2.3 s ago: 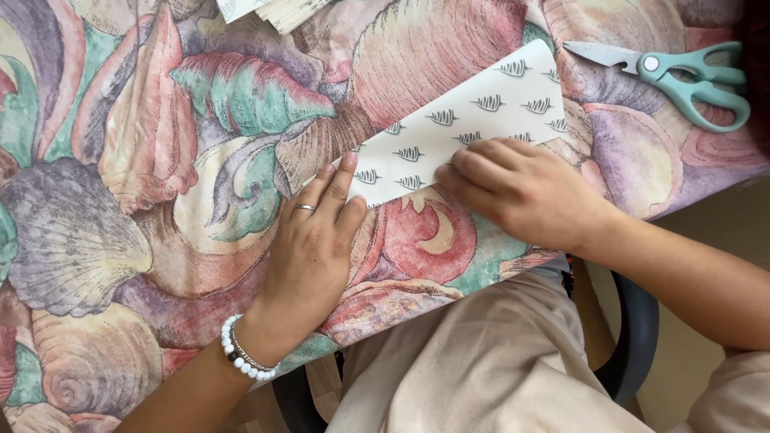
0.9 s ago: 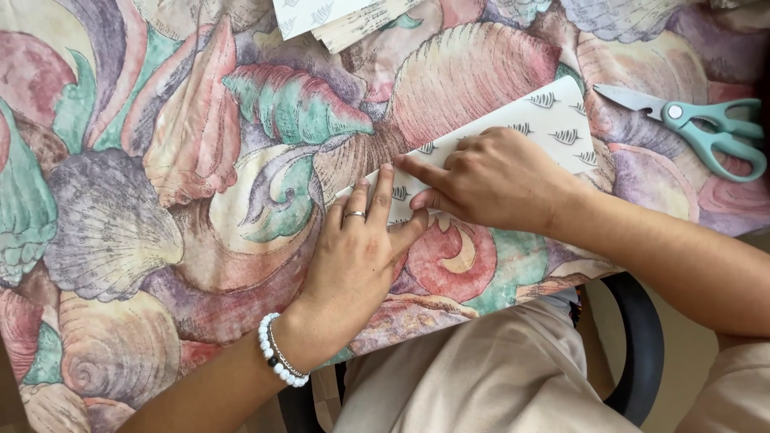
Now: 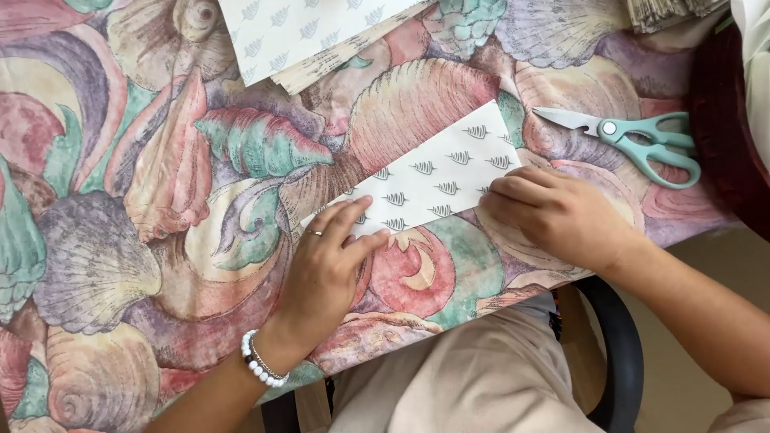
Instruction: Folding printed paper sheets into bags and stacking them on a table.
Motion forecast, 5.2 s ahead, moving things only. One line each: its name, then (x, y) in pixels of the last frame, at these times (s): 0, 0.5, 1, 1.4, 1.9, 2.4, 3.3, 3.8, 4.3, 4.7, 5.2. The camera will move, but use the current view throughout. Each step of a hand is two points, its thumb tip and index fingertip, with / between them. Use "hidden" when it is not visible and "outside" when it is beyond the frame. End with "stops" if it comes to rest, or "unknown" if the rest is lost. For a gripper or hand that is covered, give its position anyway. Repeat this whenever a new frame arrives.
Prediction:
left hand: (349, 247)/(383, 232) (350, 252)/(388, 227) (354, 250)/(387, 228) (355, 248)/(387, 230) (362, 243)/(374, 237) (362, 244)/(397, 215) (364, 263)/(407, 222) (370, 248)/(394, 224) (362, 242)/(383, 226) (369, 242)/(377, 213) (341, 257)/(394, 216)
right hand: (500, 208)/(483, 202) (493, 211)/(480, 201) (466, 226)/(439, 216) (478, 214)/(458, 208) (475, 218)/(467, 205) (426, 220)/(403, 172) (495, 208)/(475, 208) (504, 203)/(490, 209) (498, 201)/(492, 203) (387, 198)/(384, 175) (454, 169)/(455, 144)

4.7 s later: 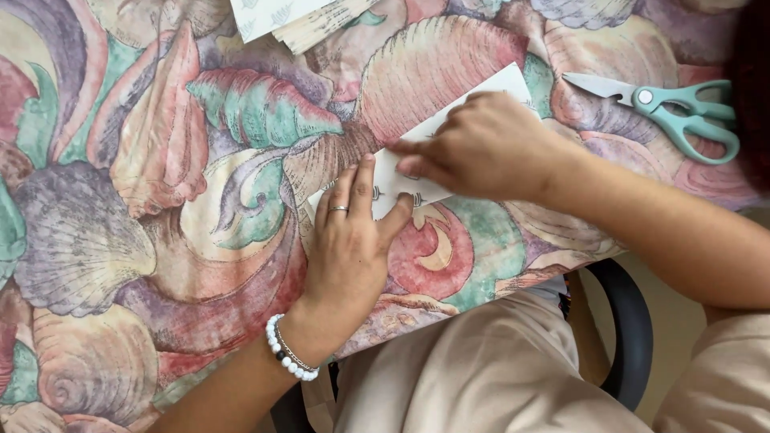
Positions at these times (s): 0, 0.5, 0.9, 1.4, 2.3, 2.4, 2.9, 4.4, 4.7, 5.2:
folded white leaf-print paper bag: (433, 142) (441, 156) (445, 148) (451, 147) (442, 163) (443, 163) (438, 153) (437, 167) outside outside
left hand: (383, 218)/(392, 186) (352, 234)/(410, 189) (333, 225)/(355, 177) (336, 230)/(342, 178) (339, 234)/(329, 188) (339, 236)/(324, 191) (339, 238)/(321, 192) (333, 236)/(314, 181) (333, 232)/(264, 162) (338, 236)/(270, 162)
right hand: (405, 169)/(398, 145) (477, 137)/(478, 109) (512, 183)/(508, 172) (539, 176)/(526, 171) (497, 91)/(544, 114) (497, 87)/(558, 117) (446, 107)/(453, 98) (445, 126)/(453, 131) outside outside

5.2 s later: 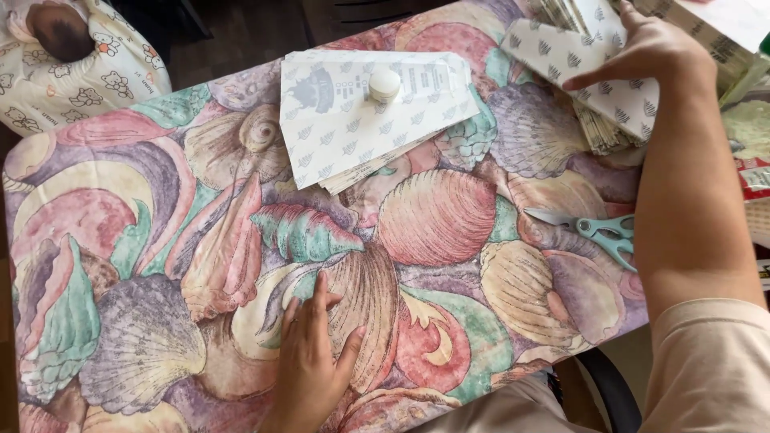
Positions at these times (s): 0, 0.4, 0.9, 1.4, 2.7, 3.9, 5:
folded white leaf-print paper bag: (590, 75) (619, 60) (612, 45) (597, 35) (603, 37) (621, 62) (621, 62)
left hand: (362, 334)/(317, 277) (362, 337)/(331, 280) (362, 333)/(332, 276) (360, 328)/(330, 273) (364, 328)/(336, 271) (312, 157)/(294, 145) (331, 161)/(312, 141)
right hand: (570, 85)/outside (614, 54)/(634, 13) (577, 62)/(634, 2) (562, 73)/(621, 8) (571, 71)/(616, 15) (360, 155)/(355, 135) (355, 149)/(361, 143)

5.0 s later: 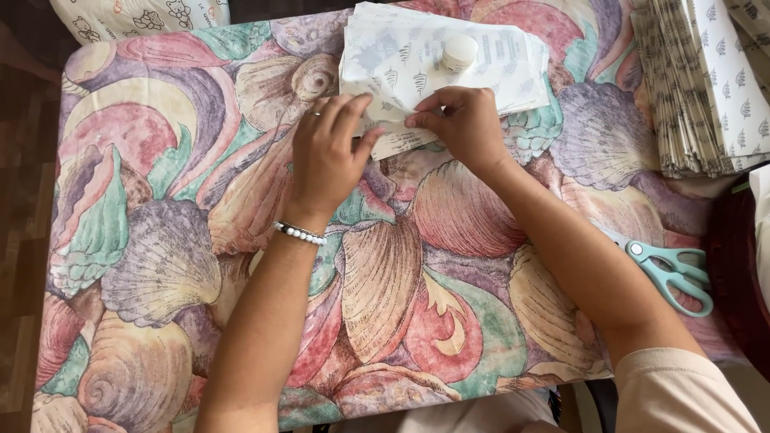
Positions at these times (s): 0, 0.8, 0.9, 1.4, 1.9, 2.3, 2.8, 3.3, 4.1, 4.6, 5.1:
bunch of white printed paper sheets: (431, 70) (431, 70) (431, 71) (430, 70) (408, 103) (409, 122) (396, 90) (316, 151) (360, 203) (369, 165) (403, 171)
small white jar: (458, 53) (458, 53) (458, 53) (458, 53) (458, 53) (444, 85) (515, 20) (467, 65) stops
left hand: (385, 125)/(370, 99) (386, 123)/(356, 86) (392, 122)/(357, 85) (386, 107)/(377, 98) (351, 103)/(347, 108) (371, 113)/(365, 98) (359, 71)/(361, 44) (285, 198)/(287, 163) (316, 188)/(326, 168) (281, 183)/(275, 167) (319, 198)/(309, 173)
right hand: (410, 119)/(417, 113) (409, 112)/(410, 108) (415, 106)/(415, 100) (409, 106)/(416, 104) (389, 157)/(396, 145) (433, 90)/(444, 49) (514, 23)/outside (486, 133)/(500, 39) (450, 198)/(487, 94) (466, 190)/(493, 122) (480, 193)/(540, 115)

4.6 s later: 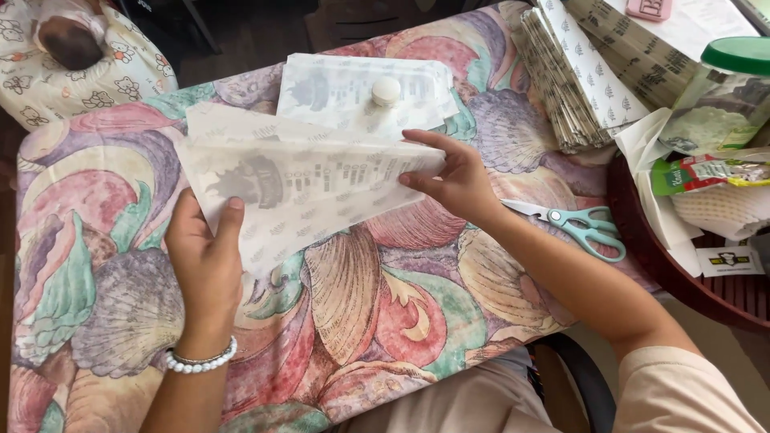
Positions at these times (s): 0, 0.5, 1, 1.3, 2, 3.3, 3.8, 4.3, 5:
bunch of white printed paper sheets: (307, 180) (336, 181) (334, 186) (340, 182) (331, 181) (372, 281) (382, 279) (381, 280) (363, 263)
left hand: (232, 207)/(225, 195) (266, 212)/(255, 194) (253, 216)/(254, 204) (261, 221)/(259, 213) (252, 218)/(253, 219) (304, 307)/(290, 277) (304, 235)/(310, 231) (302, 239)/(307, 235) (308, 247)/(282, 208)
right hand: (395, 188)/(403, 129) (407, 188)/(437, 117) (405, 186)/(443, 114) (410, 186)/(441, 120) (410, 181)/(416, 128) (364, 210)/(362, 213) (361, 224)/(359, 222) (362, 225)/(362, 221) (364, 210)/(361, 209)

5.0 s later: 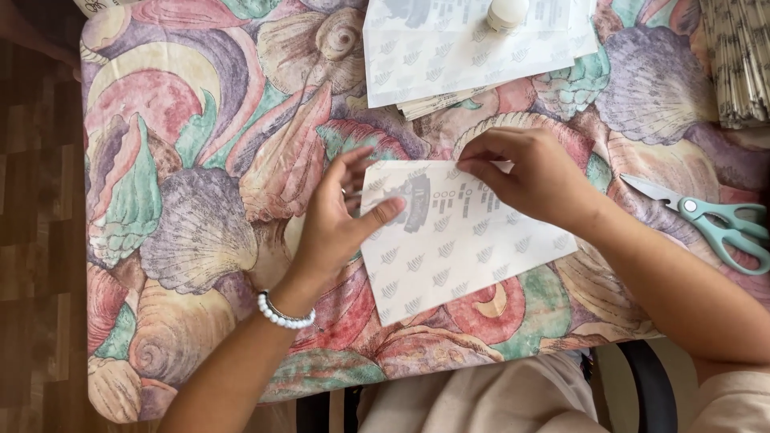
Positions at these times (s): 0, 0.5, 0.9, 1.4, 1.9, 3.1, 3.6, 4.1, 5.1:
left hand: (402, 203)/(371, 148) (408, 182)/(407, 196) (408, 197)/(415, 202) (402, 196)/(384, 172) (386, 166)/(389, 158) (384, 169)/(390, 170) (385, 170)/(394, 171) (391, 173)/(398, 177) (388, 176)/(396, 172)
right hand: (466, 165)/(462, 163) (493, 158)/(488, 151) (488, 163)/(485, 162) (472, 157)/(472, 157) (450, 152)/(452, 150) (471, 159)/(465, 161) (477, 164)/(471, 168) (468, 167)/(452, 171) (463, 173)/(434, 170)

